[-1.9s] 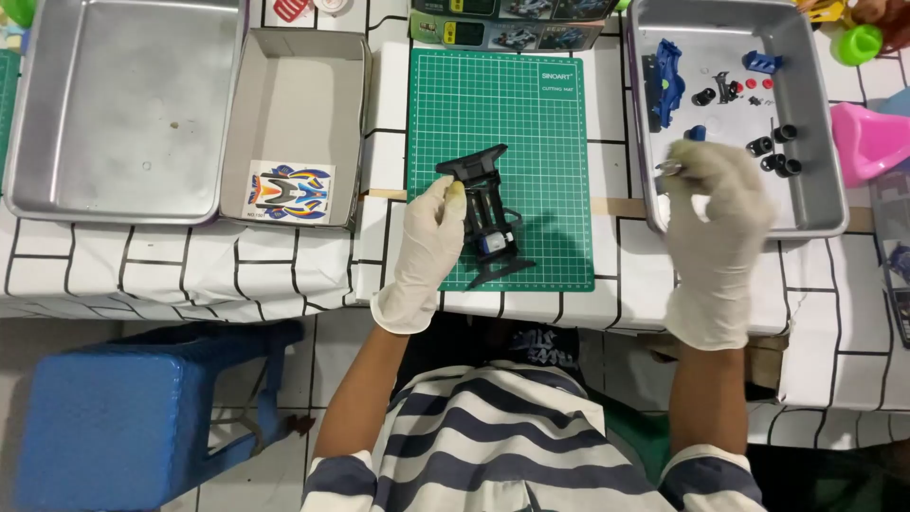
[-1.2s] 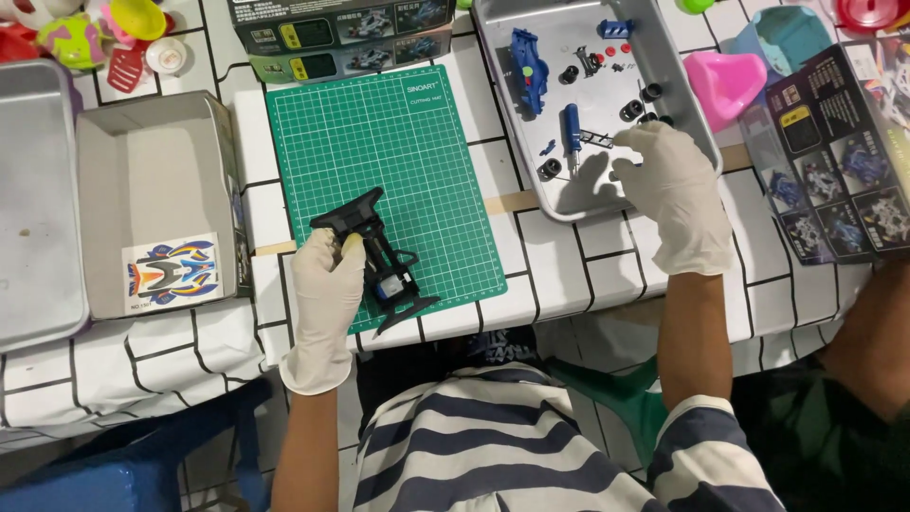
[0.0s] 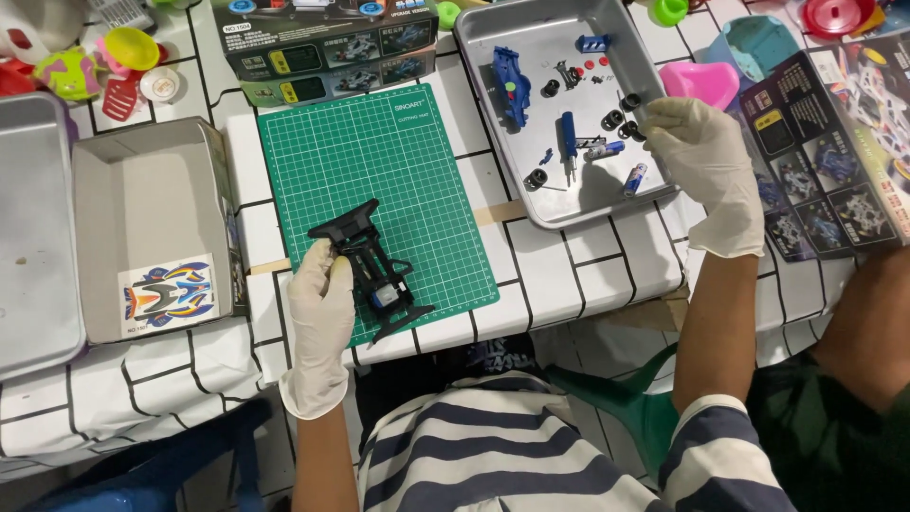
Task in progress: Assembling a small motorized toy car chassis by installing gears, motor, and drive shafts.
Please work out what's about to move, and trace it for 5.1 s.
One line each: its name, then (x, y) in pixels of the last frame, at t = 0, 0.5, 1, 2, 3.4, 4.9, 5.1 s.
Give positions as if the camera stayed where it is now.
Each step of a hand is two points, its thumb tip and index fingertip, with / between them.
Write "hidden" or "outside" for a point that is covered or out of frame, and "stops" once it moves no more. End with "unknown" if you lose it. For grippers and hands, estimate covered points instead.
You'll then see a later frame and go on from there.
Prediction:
tiny metal part: (597, 80) (595, 78) (440, 178) (355, 249) hidden hidden hidden
left hand: (339, 259)/(352, 262) (343, 263)/(356, 260) (335, 264)/(337, 241) (348, 270)/(350, 249) (359, 263)/(348, 235) (323, 255)/(319, 241) (329, 257)/(321, 242)
right hand: (652, 132)/(646, 109) (608, 77)/(595, 78) (445, 189)/(435, 174) (366, 241)/(353, 244) (356, 261)/(349, 207) (596, 143)/(586, 129) (601, 151)/(589, 140)

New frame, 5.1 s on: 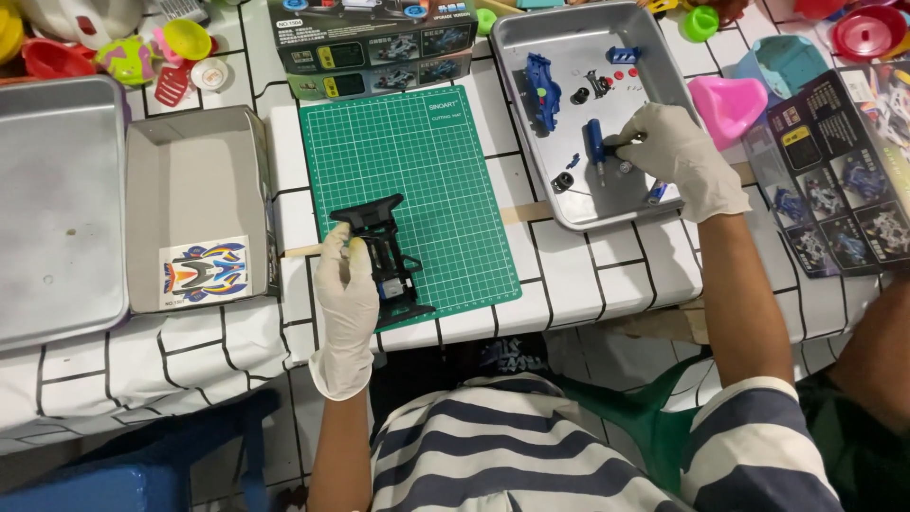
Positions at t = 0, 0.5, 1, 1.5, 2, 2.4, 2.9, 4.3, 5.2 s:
black slotted plastic cover: (614, 144) (464, 199) (440, 199) (371, 233) (378, 235) (393, 230) (390, 234) hidden hidden
left hand: (356, 244)/(349, 230) (365, 247)/(353, 226) (365, 250)/(361, 230) (367, 244)/(367, 235) (364, 243)/(368, 238) (375, 241)/(378, 230) (377, 241)/(377, 234) (377, 251)/(365, 236) (369, 245)/(364, 227)
right hand: (625, 156)/(614, 145) (472, 199)/(458, 189) (459, 202)/(447, 184) (391, 239)/(373, 218) (407, 235)/(398, 221) (411, 235)/(412, 228) (411, 236)/(412, 233) (511, 169)/(517, 121) (626, 110)/(620, 94)

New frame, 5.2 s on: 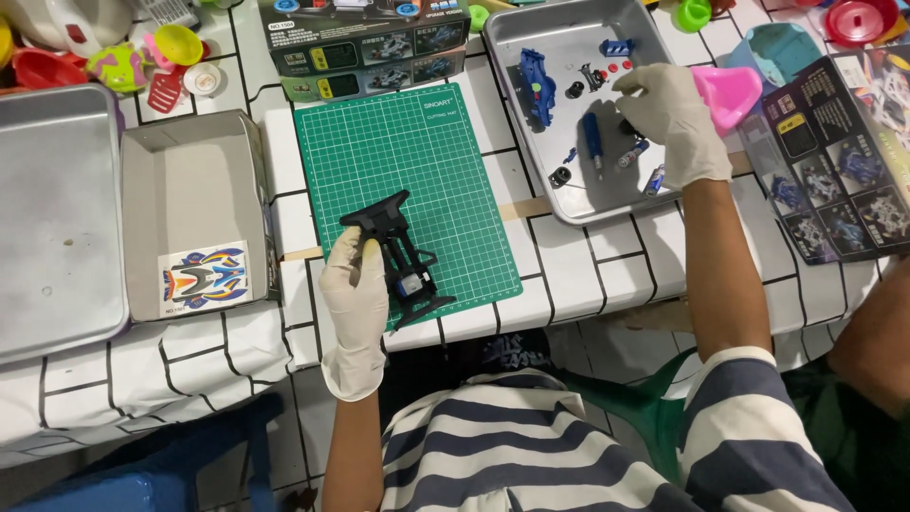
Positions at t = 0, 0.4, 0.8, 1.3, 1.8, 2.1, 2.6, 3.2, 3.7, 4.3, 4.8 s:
black toy car chassis: (398, 259) (401, 261) (401, 258) (402, 259) (404, 258) (405, 258) (396, 244) (396, 236) stops
curved black plastic clip: (587, 77) (526, 130) (454, 192) (442, 222) (454, 213) (452, 205) (448, 189) (401, 225) (397, 227) stops
left hand: (369, 244)/(363, 227) (367, 246)/(367, 228) (370, 248)/(368, 230) (369, 251)/(370, 234) (368, 253)/(370, 239) (370, 253)/(371, 241) (366, 253)/(357, 237) (368, 253)/(356, 252) (372, 253)/(360, 250) stops
right hand: (622, 101)/(615, 86) (600, 73)/(595, 68) (459, 200)/(448, 184) (463, 229)/(441, 204) (459, 219)/(457, 217) (450, 209)/(455, 210) (448, 214)/(444, 194) (402, 255)/(396, 196) (394, 250)/(399, 205) stops

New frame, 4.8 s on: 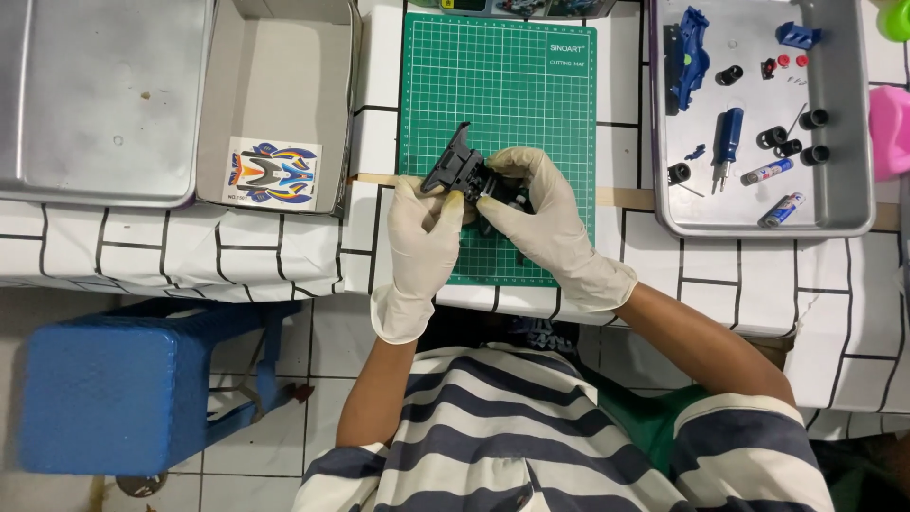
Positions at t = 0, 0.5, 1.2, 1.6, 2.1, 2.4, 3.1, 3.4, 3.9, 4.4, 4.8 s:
left hand: (457, 195)/(447, 193) (449, 199)/(441, 194) (450, 193)/(439, 191) (452, 193)/(443, 192) (447, 192)/(436, 190) (450, 192)/(439, 193) (452, 194)/(441, 190) (457, 193)/(447, 188) (466, 195)/(435, 161) (467, 204)/(429, 149) (467, 201)/(437, 155)
right hand: (479, 202)/(495, 159) (479, 196)/(498, 155) (478, 201)/(496, 166) (478, 190)/(497, 154) (475, 199)/(476, 175) (476, 202)/(475, 175) (473, 205)/(504, 150) (474, 205)/(497, 161) (494, 194)/(499, 168) (567, 163)/(570, 158) (707, 120)/(708, 121)

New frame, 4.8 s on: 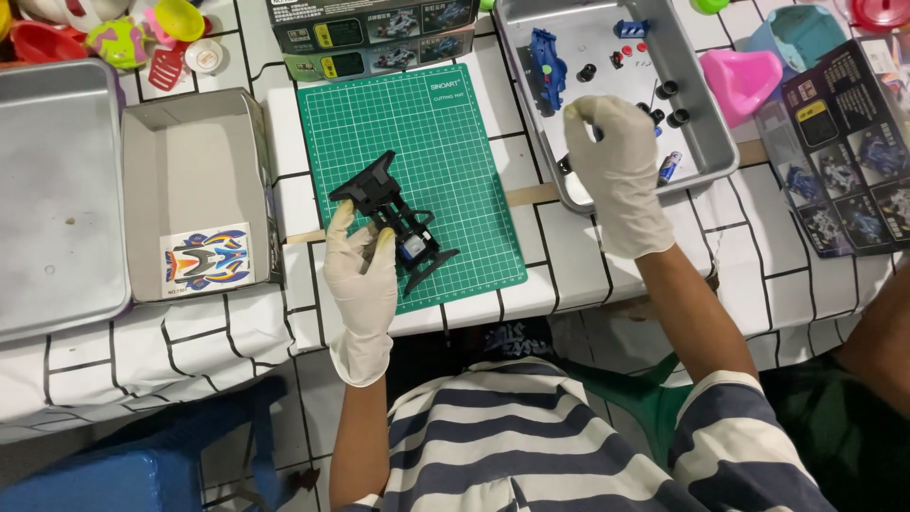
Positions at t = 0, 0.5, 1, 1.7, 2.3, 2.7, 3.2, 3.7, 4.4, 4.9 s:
black toy car chassis: (394, 222) (394, 227) (400, 232) (407, 235) (389, 231) stops
black toy wheel: (564, 165) (564, 165) (564, 165) (564, 165) (564, 165) (564, 165) (572, 160) (480, 264) (450, 269) (435, 269)
thin metal axle: (654, 91) (654, 91) (654, 91) (641, 85) hidden hidden hidden (490, 194) (465, 238) (447, 268)
left hand: (387, 236)/(348, 203) (383, 235)/(350, 204) (386, 231)/(355, 208) (384, 225)/(376, 244) (372, 247)/(363, 240) (372, 251)/(368, 243) (369, 253)/(367, 246) (484, 278)/(469, 254) (469, 287)/(444, 258) (446, 283)/(430, 260)
right hand: (568, 115)/(568, 115) (660, 119)/(653, 106) (673, 105)/(676, 106) (667, 101)/(686, 109) (664, 71)/(658, 61) (606, 139)/(586, 134) (579, 166)/(566, 132) (489, 275)/(498, 213) (478, 271)/(450, 253) (473, 264)/(457, 258)

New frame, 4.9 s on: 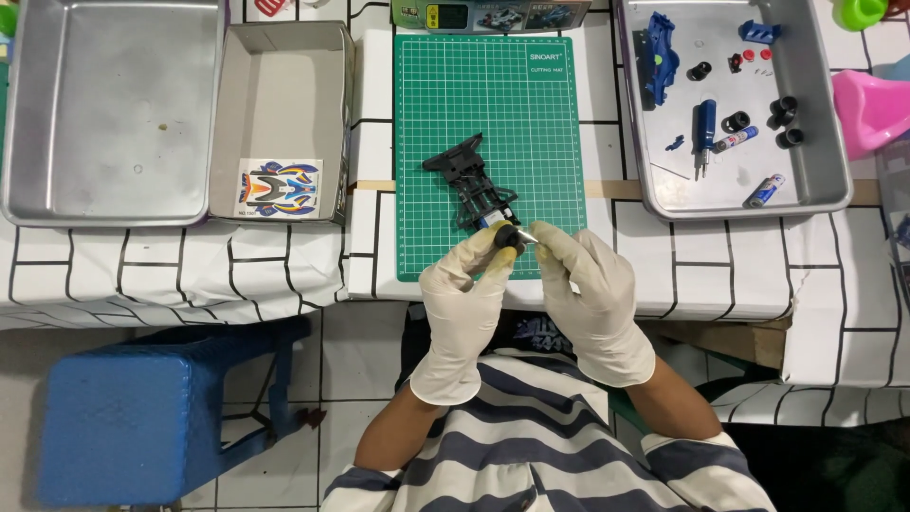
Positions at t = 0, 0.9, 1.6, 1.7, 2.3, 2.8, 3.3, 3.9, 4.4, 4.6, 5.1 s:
black toy car chassis: (475, 191) (475, 191) (475, 191) (475, 191) (475, 191) (485, 189) (487, 191) (486, 193) (486, 192) (488, 191) (495, 195)
black toy wheel: (508, 238) (506, 250) (524, 204) (538, 207) (585, 211) (580, 214) (535, 259) (523, 244) (515, 234) stops
thin metal axle: (528, 236) (527, 248) (531, 201) (541, 198) (594, 179) (588, 182) (526, 225) (516, 211) stops
left hand: (517, 252)/(507, 226) (510, 257)/(506, 237) (523, 215)/(505, 170) (541, 217)/(510, 161) (497, 230)/(536, 177) (512, 238)/(488, 162) (502, 232)/(479, 173) (501, 233)/(478, 176) (505, 234)/(479, 177) (513, 234)/(482, 169) (511, 231)/(488, 171)
right hand: (550, 240)/(536, 229) (555, 255)/(536, 242) (563, 218)/(594, 155) (585, 216)/(605, 167) (578, 213)/(582, 186) (574, 217)/(576, 192) (541, 263)/(530, 250) (530, 250)/(520, 226) (528, 240)/(515, 215) (543, 240)/(535, 209) (739, 107)/(719, 92)

